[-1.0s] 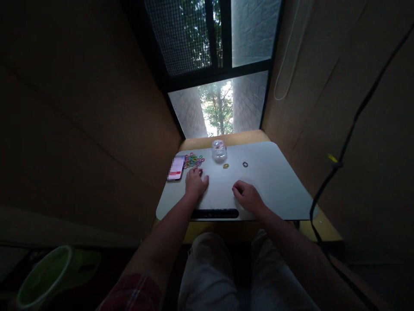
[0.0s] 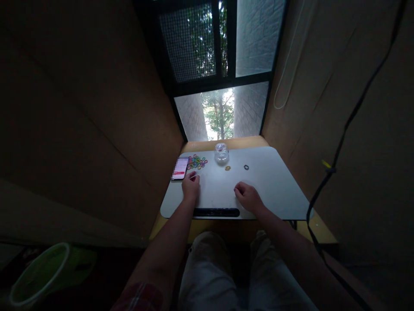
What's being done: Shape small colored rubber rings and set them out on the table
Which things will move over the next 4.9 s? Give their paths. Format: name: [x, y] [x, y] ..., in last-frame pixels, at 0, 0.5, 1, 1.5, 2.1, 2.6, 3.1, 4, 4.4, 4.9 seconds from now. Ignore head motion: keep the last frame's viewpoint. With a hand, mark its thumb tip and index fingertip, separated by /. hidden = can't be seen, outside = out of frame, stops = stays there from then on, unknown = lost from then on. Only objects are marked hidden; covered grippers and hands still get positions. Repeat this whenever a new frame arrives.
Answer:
purple rubber ring: [193, 177] [232, 190] stops
left hand: [199, 176]/[196, 172] [230, 192]/[230, 191] [231, 194]/[231, 192] stops

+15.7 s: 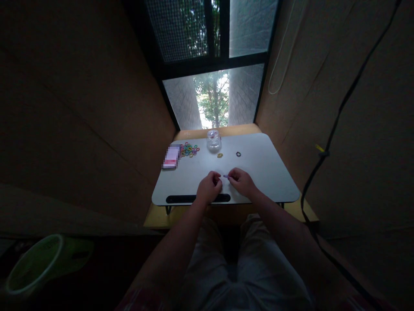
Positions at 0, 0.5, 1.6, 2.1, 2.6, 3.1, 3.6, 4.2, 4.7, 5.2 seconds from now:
purple rubber ring: [226, 176] [253, 151] stops
orange rubber ring: hidden hidden hidden hidden hidden hidden hidden [190, 157] [192, 165] [222, 176]
left hand: [220, 181]/[219, 177] [221, 182]/[220, 180] [222, 183]/[221, 181] [221, 183]/[221, 182] [221, 183]/[221, 182] [219, 181]/[219, 180] [199, 166]/[196, 159] [198, 161]/[194, 155] [195, 165]/[194, 160] [221, 177]/[218, 175]
right hand: [228, 177]/[229, 178] [255, 153]/[254, 153] unknown

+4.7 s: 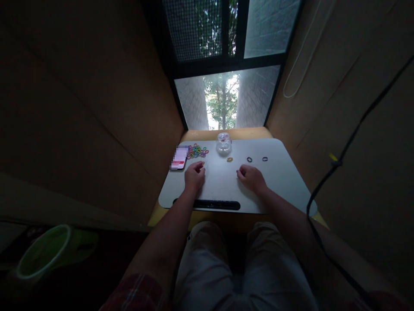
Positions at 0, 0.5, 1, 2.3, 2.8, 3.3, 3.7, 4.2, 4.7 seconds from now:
orange rubber ring: [201, 168] [232, 182] [233, 186] [234, 187] [234, 184] stops
left hand: [204, 169]/[203, 163] [231, 184]/[227, 181] [234, 188]/[233, 184] [231, 190]/[231, 187] [234, 187]/[232, 182] [233, 187]/[232, 183] [233, 187]/[231, 183] [234, 186]/[232, 184] [234, 187]/[233, 178]
right hand: [239, 171]/[241, 175] [235, 184]/[235, 183] [235, 186]/[235, 186] [238, 186]/[235, 187] [237, 186]/[236, 187] [237, 187]/[236, 186] [237, 186]/[237, 187] [237, 186]/[234, 186] [237, 186]/[231, 183]

